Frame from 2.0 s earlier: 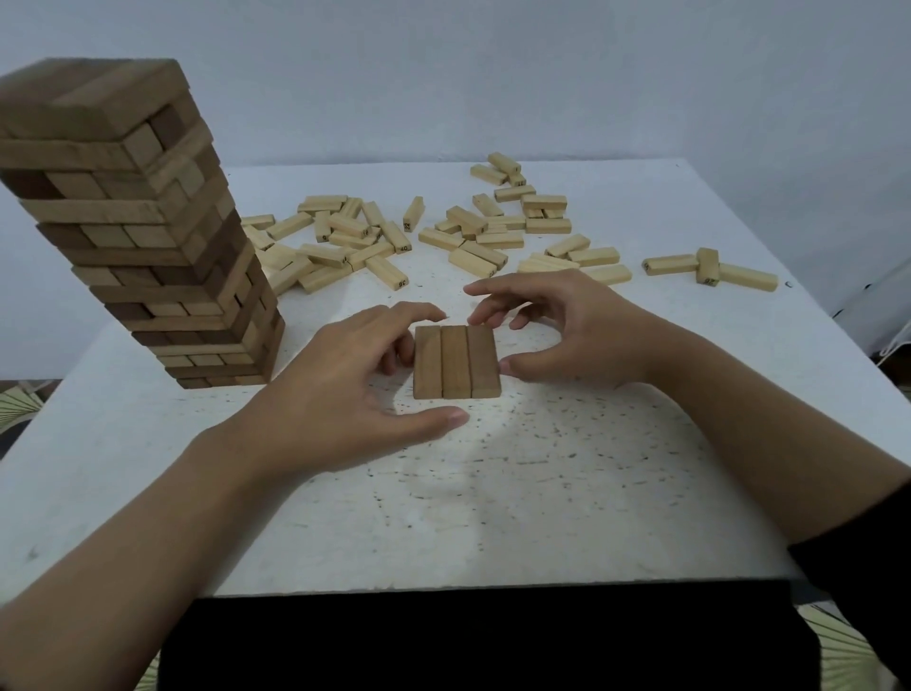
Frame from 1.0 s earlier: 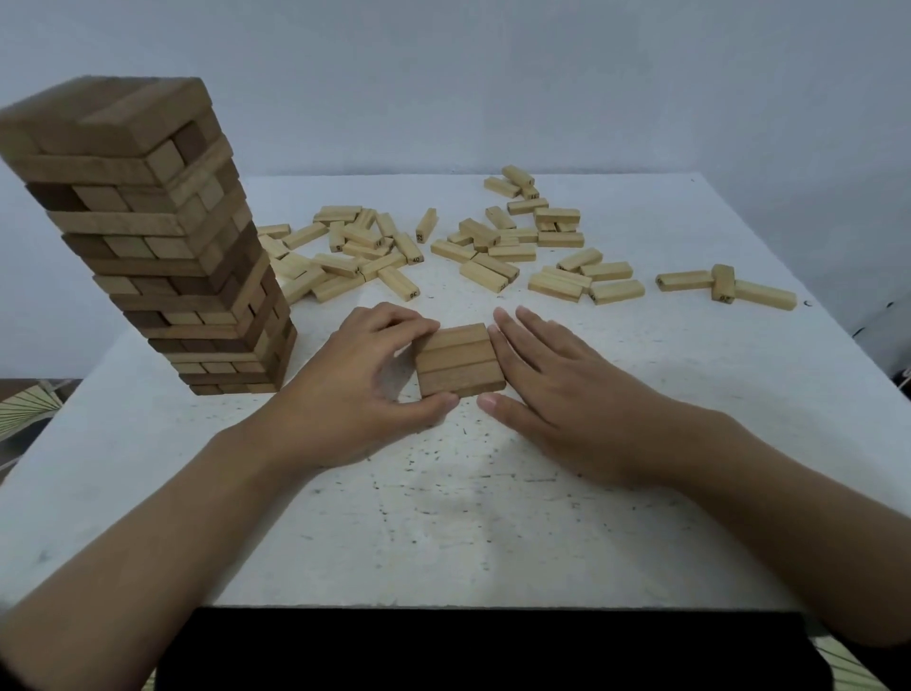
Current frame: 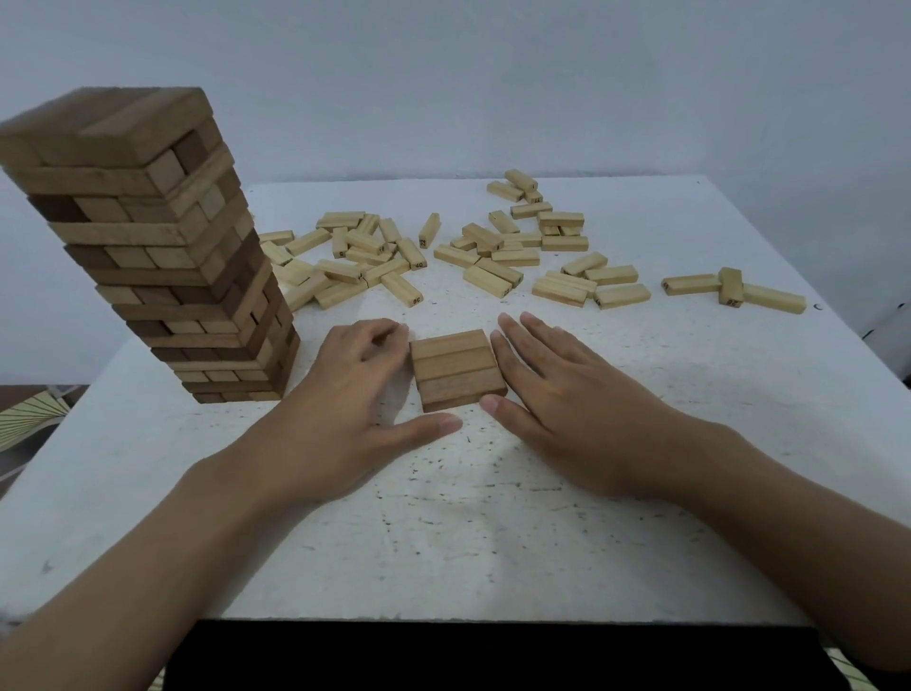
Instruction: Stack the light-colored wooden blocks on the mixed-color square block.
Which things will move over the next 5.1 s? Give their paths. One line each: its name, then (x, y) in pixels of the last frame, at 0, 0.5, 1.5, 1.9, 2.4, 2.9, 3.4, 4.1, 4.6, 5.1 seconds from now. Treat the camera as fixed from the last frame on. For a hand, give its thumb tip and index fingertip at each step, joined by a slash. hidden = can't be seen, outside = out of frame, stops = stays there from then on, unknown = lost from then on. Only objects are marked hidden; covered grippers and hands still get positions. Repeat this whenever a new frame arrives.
row of three brown wooden blocks: (457, 369) (455, 363) (454, 364) (454, 364) (457, 376) (457, 377) (466, 324) (290, 87) (24, 5) (64, 70)
left hand: (458, 415)/(416, 317) (436, 389)/(413, 329) (446, 401)/(429, 312) (445, 393)/(430, 321) (444, 411)/(438, 345) (446, 416)/(441, 349) (449, 382)/(423, 285) (243, 185)/(219, 15) outside outside/(82, 59)
right hand: (489, 392)/(491, 323) (494, 387)/(487, 321) (484, 384)/(475, 301) (480, 392)/(467, 320) (481, 410)/(473, 340) (481, 413)/(471, 343) (498, 375)/(495, 281) (357, 200)/(344, 40) (46, 83)/(122, 33) (38, 117)/(150, 56)

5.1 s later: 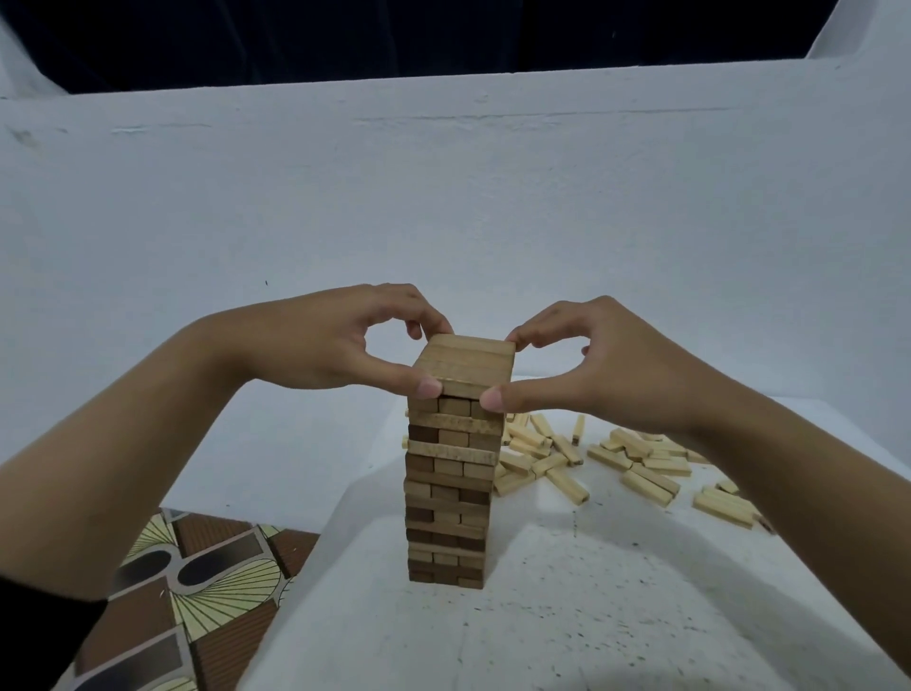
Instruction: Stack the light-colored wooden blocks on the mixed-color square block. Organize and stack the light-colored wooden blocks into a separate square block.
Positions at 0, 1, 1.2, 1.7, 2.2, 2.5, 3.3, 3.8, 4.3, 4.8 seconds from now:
pile of light wooden blocks: (567, 459) (567, 459) (567, 459) (567, 459) (567, 459) (567, 459) (620, 456) (605, 448) (583, 452) (597, 453)
left hand: (441, 384)/(456, 348) (429, 387)/(454, 339) (432, 366)/(456, 321) (414, 280)/(426, 272) (402, 436)/(410, 446) (528, 606)/(520, 613) (572, 459)/(521, 425) (581, 446)/(537, 432) (515, 419)/(469, 410) (546, 413)/(517, 399)
right hand: (485, 407)/(497, 350) (490, 404)/(490, 341) (500, 379)/(500, 319) (574, 330)/(578, 313) (609, 454)/(611, 454) (635, 547)/(637, 543) (675, 466)/(658, 435) (650, 457)/(636, 439) (638, 433)/(624, 424) (642, 432)/(633, 424)

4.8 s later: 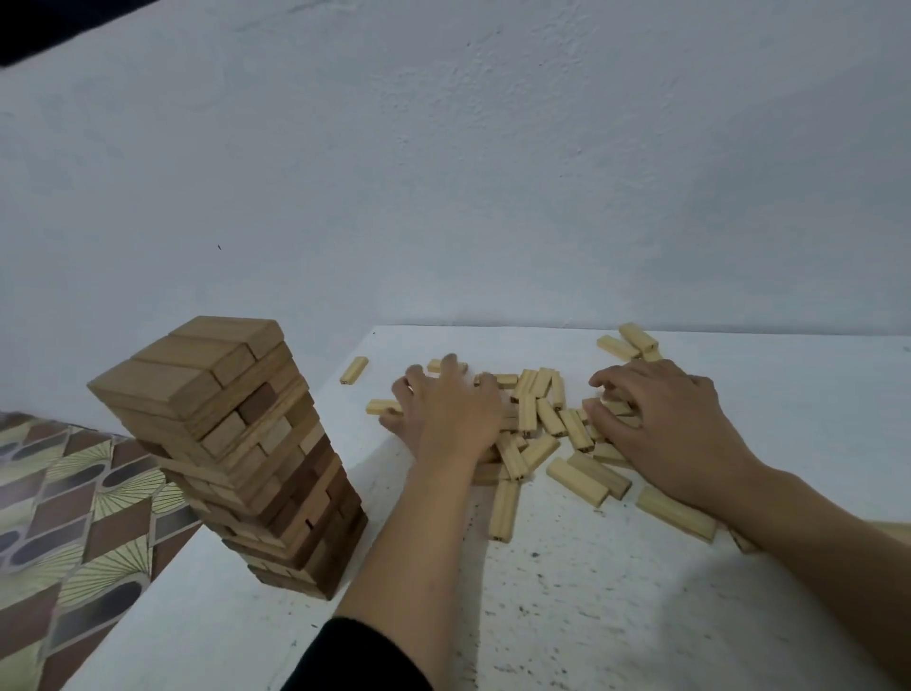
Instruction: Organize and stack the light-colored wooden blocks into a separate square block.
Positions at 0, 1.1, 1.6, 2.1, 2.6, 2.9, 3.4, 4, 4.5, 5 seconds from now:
pile of light wooden blocks: (538, 425) (555, 436) (597, 467) (614, 479) (616, 481) (617, 483) (625, 466) (604, 475) (627, 447) (544, 499)
left hand: (478, 376)/(454, 358) (491, 370)/(487, 373) (548, 400)/(538, 381) (585, 369)/(582, 350) (598, 356)/(611, 362) (607, 376)/(606, 384) (624, 550)/(620, 476) (614, 594)/(585, 452) (641, 534)/(595, 423) (491, 630)/(507, 576)
right hand: (589, 399)/(590, 385) (586, 399)/(581, 371) (613, 394)/(608, 374) (654, 365)/(652, 358) (643, 357)/(625, 360) (644, 382)/(625, 381) (905, 549)/(898, 480) (645, 555)/(698, 445) (669, 504)/(697, 437) (533, 536)/(529, 516)

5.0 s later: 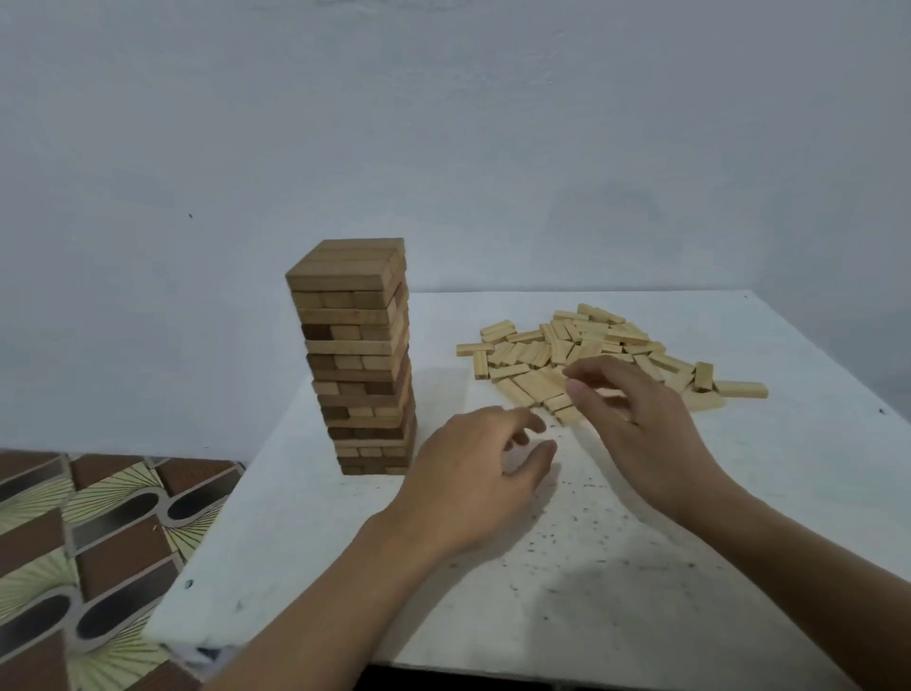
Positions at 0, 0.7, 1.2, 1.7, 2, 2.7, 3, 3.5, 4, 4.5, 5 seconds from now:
left hand: (559, 436)/(551, 419) (257, 364)/(302, 346) (275, 358)/(345, 340) (284, 364)/(347, 344) (283, 366)/(349, 340) (265, 272)/(336, 263) (269, 277)/(337, 271) (258, 278)/(308, 253) (301, 420)/(317, 447) (538, 472)/(526, 415) (561, 423)/(525, 373)
right hand: (574, 382)/(562, 380) (420, 354)/(419, 327) (390, 335)/(377, 310) (372, 327)/(368, 312) (376, 331)/(373, 313) (348, 255)/(368, 240) (345, 257)/(364, 243) (386, 260)/(401, 241) (489, 410)/(476, 420) (569, 446)/(558, 411) (576, 421)/(563, 378)

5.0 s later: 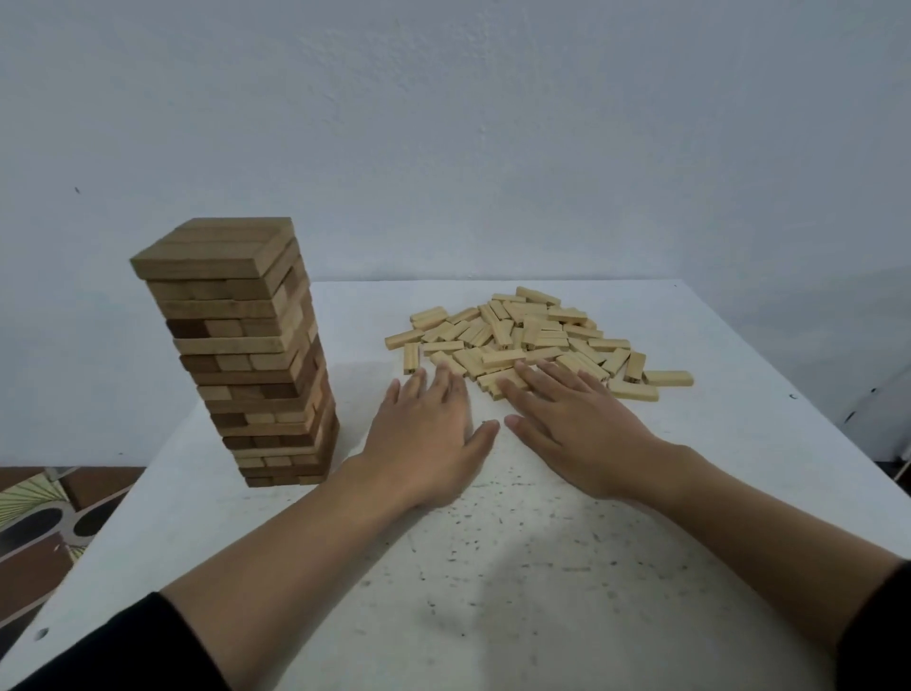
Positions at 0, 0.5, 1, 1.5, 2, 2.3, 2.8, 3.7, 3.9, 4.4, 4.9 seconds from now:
row of three light wooden blocks: hidden (531, 392) (493, 435) (493, 434) (496, 436) (492, 441) (488, 446) (541, 437) (608, 433) (660, 439) (661, 439)
left hand: (496, 416)/(461, 365) (488, 422)/(476, 385) (484, 464)/(497, 444) (485, 462)/(498, 439) (488, 463)/(497, 440) (490, 470)/(488, 444) (495, 469)/(492, 415) (560, 471)/(541, 395) (636, 465)/(608, 400) (693, 471)/(658, 399) (626, 393)/(624, 397)
right hand: (510, 414)/(499, 370) (526, 400)/(512, 401) (541, 440)/(500, 438) (576, 400)/(548, 394) (540, 433)/(511, 426) (522, 448)/(501, 436) (495, 469)/(489, 412) (552, 462)/(537, 410) (616, 458)/(599, 408) (669, 450)/(649, 402) (685, 389)/(657, 387)

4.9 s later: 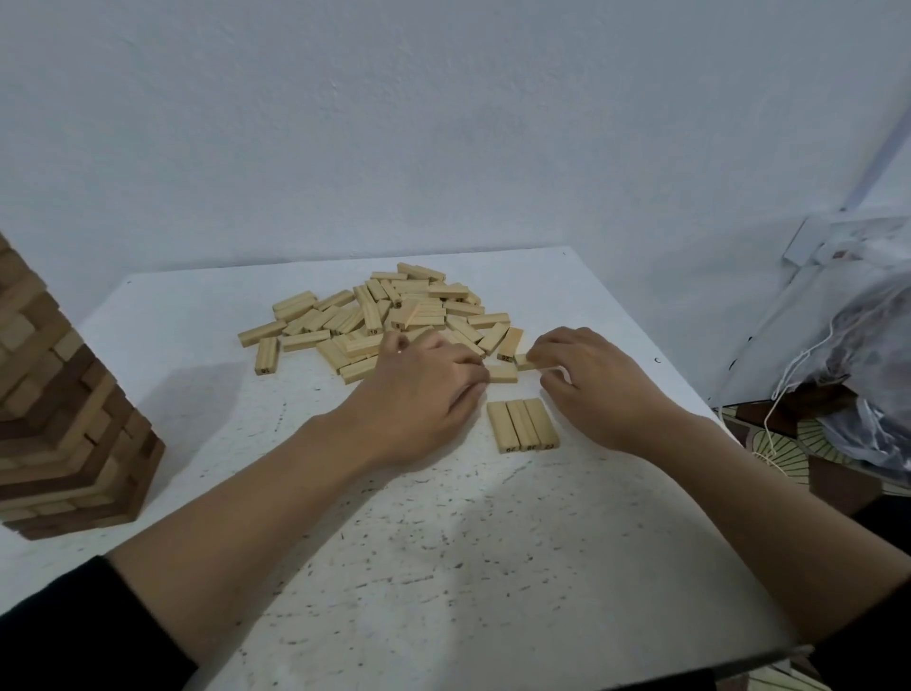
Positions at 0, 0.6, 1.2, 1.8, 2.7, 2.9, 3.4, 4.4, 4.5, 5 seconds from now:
row of three light wooden blocks: (501, 373) (354, 435) (331, 444) (329, 437) (330, 442) (335, 443) (334, 447) (324, 445) (327, 444) (338, 442)
left hand: (486, 378)/(493, 380) (328, 436)/(345, 436) (338, 464)/(339, 427) (331, 470)/(336, 446) (334, 471)/(333, 406) (334, 468)/(335, 399) (336, 478)/(337, 409) (319, 467)/(331, 409) (313, 468)/(327, 407) (316, 464)/(335, 413)
right hand: (551, 366)/(530, 364) (441, 393)/(419, 400) (391, 426)/(340, 436) (388, 389)/(353, 362) (361, 457)/(356, 438) (347, 468)/(342, 400) (345, 471)/(341, 402) (350, 477)/(358, 402) (349, 471)/(358, 402) (356, 458)/(354, 401)

